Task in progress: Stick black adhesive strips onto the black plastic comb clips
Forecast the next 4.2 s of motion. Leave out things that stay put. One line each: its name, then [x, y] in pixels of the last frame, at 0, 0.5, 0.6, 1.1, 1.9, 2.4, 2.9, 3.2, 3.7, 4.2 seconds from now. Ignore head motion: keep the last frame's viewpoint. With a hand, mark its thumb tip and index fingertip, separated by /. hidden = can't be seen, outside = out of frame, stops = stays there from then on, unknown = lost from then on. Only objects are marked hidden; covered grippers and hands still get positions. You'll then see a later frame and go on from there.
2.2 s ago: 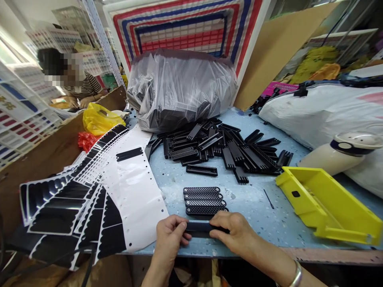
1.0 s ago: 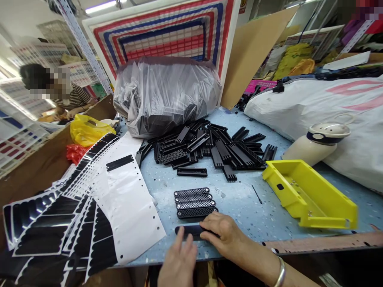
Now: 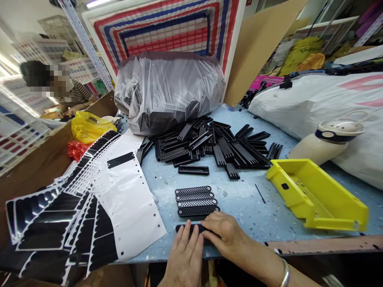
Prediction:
left hand: [190, 251]/[203, 235] [193, 252]/[203, 236] [192, 252]/[203, 235] [191, 252]/[203, 238] [198, 241]/[208, 225] [200, 239]/[212, 230] [203, 239]/[214, 225] [203, 237]/[216, 226] [204, 234]/[215, 231] [182, 232]/[185, 228]
right hand: [204, 230]/[198, 232] [204, 231]/[197, 231] [207, 231]/[199, 228] [227, 236]/[220, 226] [220, 231]/[210, 223] [220, 233]/[209, 222] [221, 231]/[211, 230] [222, 231]/[220, 244] [212, 221]/[216, 233] [209, 230]/[215, 232]

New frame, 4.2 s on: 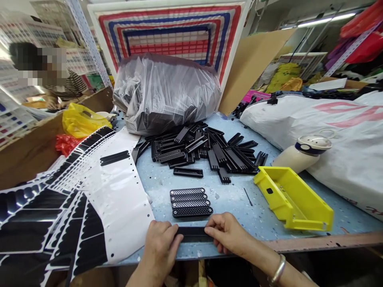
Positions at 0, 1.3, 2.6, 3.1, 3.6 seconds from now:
black adhesive strip: [115, 160] [115, 160] [115, 160] [118, 177] [121, 196]
white sticker backing sheet: [123, 202] [123, 202] [120, 197] [140, 221] [133, 231]
left hand: [177, 232]/[179, 229] [184, 231]/[181, 232] [121, 235]/[131, 219] unknown
right hand: [201, 231]/[207, 232] [205, 218]/[207, 225] [205, 203]/[202, 207] [150, 221]/[146, 215] [161, 251]/[154, 240]

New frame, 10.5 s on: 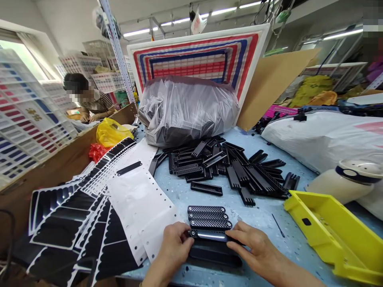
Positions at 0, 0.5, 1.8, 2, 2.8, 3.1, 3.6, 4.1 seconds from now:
left hand: [189, 239]/[195, 233] [188, 239]/[196, 231] [189, 238]/[195, 232] [189, 239]/[195, 232] [190, 231]/[194, 236] [191, 228]/[193, 237] [190, 237]/[197, 234] [186, 237]/[196, 238]
right hand: [229, 239]/[223, 241] [222, 235]/[218, 238] [223, 237]/[217, 238] [223, 238]/[217, 238] stops

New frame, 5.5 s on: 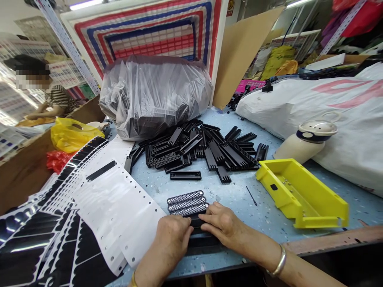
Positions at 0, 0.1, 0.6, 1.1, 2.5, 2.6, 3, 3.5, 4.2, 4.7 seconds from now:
thin black pick tool: [251, 195] [251, 195] [251, 195] [252, 195] [213, 214] [213, 214] [212, 216] [213, 218] [234, 209] [236, 215]
left hand: [187, 227]/[190, 230] [187, 226]/[191, 230] [188, 229]/[191, 230] [200, 227]/[204, 231] [202, 226]/[208, 227] [202, 225]/[208, 226] [202, 226]/[208, 228] [201, 226]/[209, 227] [202, 226]/[207, 233] [201, 228]/[207, 231]
right hand: [203, 224]/[197, 220] [203, 224]/[197, 220] [217, 230]/[210, 219] [242, 199]/[239, 199] [229, 219]/[218, 215] [229, 219]/[218, 215] [226, 221]/[216, 219] [217, 220]/[215, 228] [232, 211]/[227, 213] [209, 225]/[213, 227]

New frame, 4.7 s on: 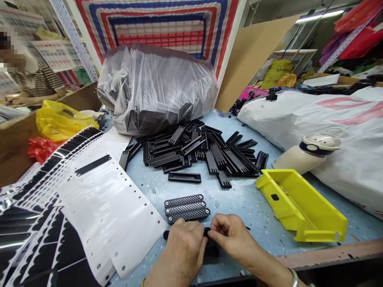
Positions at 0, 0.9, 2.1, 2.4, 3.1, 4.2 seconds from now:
left hand: [200, 236]/[206, 240] [179, 254]/[191, 247] [177, 256]/[190, 247] [177, 257]/[190, 247] [176, 257]/[189, 247] [164, 251]/[169, 235]
right hand: [208, 232]/[213, 235] [207, 225]/[212, 231] [207, 227]/[213, 233] [206, 227]/[213, 233] [202, 223]/[215, 237] [203, 224]/[208, 235]

